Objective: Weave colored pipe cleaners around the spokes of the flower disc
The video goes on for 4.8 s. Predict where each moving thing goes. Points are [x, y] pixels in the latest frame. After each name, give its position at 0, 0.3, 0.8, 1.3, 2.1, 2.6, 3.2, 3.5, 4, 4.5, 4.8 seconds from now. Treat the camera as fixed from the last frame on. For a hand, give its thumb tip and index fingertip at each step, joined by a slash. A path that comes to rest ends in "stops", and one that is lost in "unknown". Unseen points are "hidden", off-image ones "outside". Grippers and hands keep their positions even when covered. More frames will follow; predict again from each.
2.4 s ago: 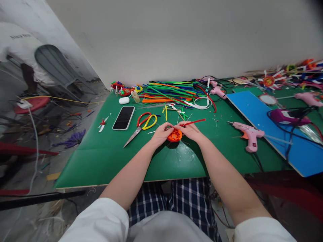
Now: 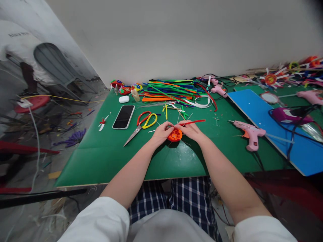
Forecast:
red pipe cleaner: [192, 122] [191, 123] [191, 123] [192, 123] [193, 117] [192, 117] [188, 113] [187, 110] [178, 113] [171, 127] [160, 129]

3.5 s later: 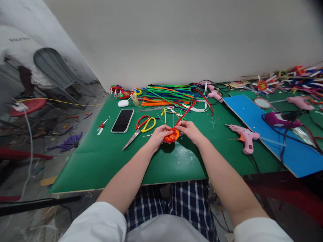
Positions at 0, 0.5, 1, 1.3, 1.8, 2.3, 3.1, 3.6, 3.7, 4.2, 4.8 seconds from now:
orange woven flower disc with spokes: [172, 136] [172, 136] [172, 138] [174, 141] [174, 143] [174, 143] [170, 136] [170, 136] [171, 135] stops
red pipe cleaner: [185, 114] [176, 117] [170, 131] [158, 132] [160, 132] [176, 123] [184, 115] [188, 122] [189, 123] [189, 123] [188, 126]
left hand: [174, 131]/[171, 130] [173, 132]/[172, 130] [174, 133]/[174, 132] [175, 134]/[174, 135] [176, 137]/[176, 137] [177, 138]/[177, 137] [174, 131]/[173, 130] [174, 131]/[175, 130] [173, 131]/[174, 130] [173, 130]/[173, 129] [171, 128]/[169, 126]
right hand: [176, 127]/[176, 128] [176, 128]/[176, 129] [176, 131]/[176, 130] [175, 133]/[175, 132] [174, 136]/[175, 134] [177, 129]/[174, 127] [183, 121]/[179, 121] [177, 127]/[176, 125] [177, 127]/[175, 125] [175, 126]/[174, 126] [176, 127]/[172, 124]

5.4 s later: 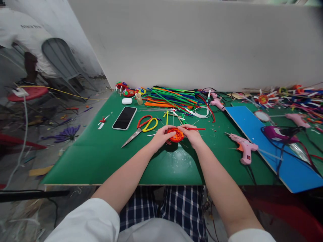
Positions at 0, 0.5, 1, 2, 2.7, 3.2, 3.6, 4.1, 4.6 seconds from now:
orange woven flower disc with spokes: [176, 135] [178, 137] [175, 139] [175, 141] [175, 145] stops
red pipe cleaner: [192, 129] [194, 129] [189, 129] [183, 126] [166, 138] [165, 136] [177, 123] [174, 124] [173, 126]
left hand: [176, 133]/[176, 127] [174, 132]/[177, 130] [176, 134]/[173, 133] [177, 135]/[176, 135] [176, 138]/[176, 138] [177, 139]/[177, 139] stops
right hand: [179, 128]/[178, 128] [180, 128]/[179, 128] [178, 131]/[176, 130] [180, 133]/[180, 133] [177, 137]/[177, 136] [177, 139]/[175, 136] [178, 134]/[180, 133] [179, 135]/[178, 131] [180, 132]/[179, 132]

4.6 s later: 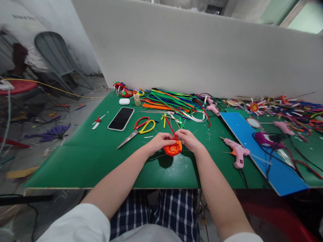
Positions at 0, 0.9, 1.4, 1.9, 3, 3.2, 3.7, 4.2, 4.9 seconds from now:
red pipe cleaner: [171, 128] [170, 132] [177, 130] [177, 130] [182, 129] [183, 128] [184, 128] [182, 125] [178, 126]
right hand: [177, 134]/[177, 135] [174, 141]/[172, 137] [176, 139]/[176, 138] [175, 138]/[175, 137] [177, 134]/[177, 133] stops

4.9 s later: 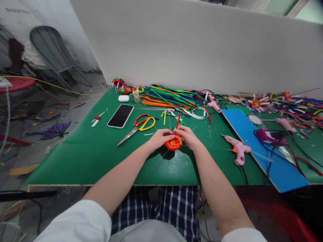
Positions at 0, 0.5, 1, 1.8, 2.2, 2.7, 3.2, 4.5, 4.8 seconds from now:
orange woven flower disc with spokes: [173, 143] [174, 143] [174, 143] [174, 144] [174, 144] [174, 142] [174, 142] [170, 136] [170, 137]
red pipe cleaner: [178, 123] [178, 123] [177, 123] [177, 123] [177, 123] [182, 123] [183, 122] [189, 131] [188, 132]
left hand: [176, 136]/[175, 136] [177, 137]/[175, 137] [176, 137]/[176, 138] [176, 137]/[176, 138] [176, 137]/[176, 139] [176, 137]/[177, 138] [176, 137]/[178, 137] [172, 131]/[174, 131] [172, 130]/[173, 131]

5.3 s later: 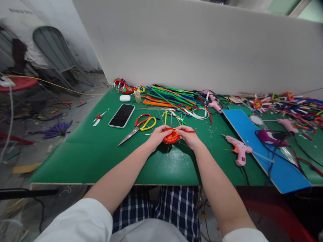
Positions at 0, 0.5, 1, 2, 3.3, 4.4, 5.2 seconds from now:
red pipe cleaner: [188, 132] [186, 131] [185, 131] [182, 128] [175, 132] [169, 135] [174, 126]
right hand: [177, 131]/[175, 130] [177, 132]/[176, 130] [177, 132]/[176, 131] [177, 131]/[177, 129] [175, 135]/[175, 133] [173, 138]/[174, 134] [175, 134]/[176, 134]

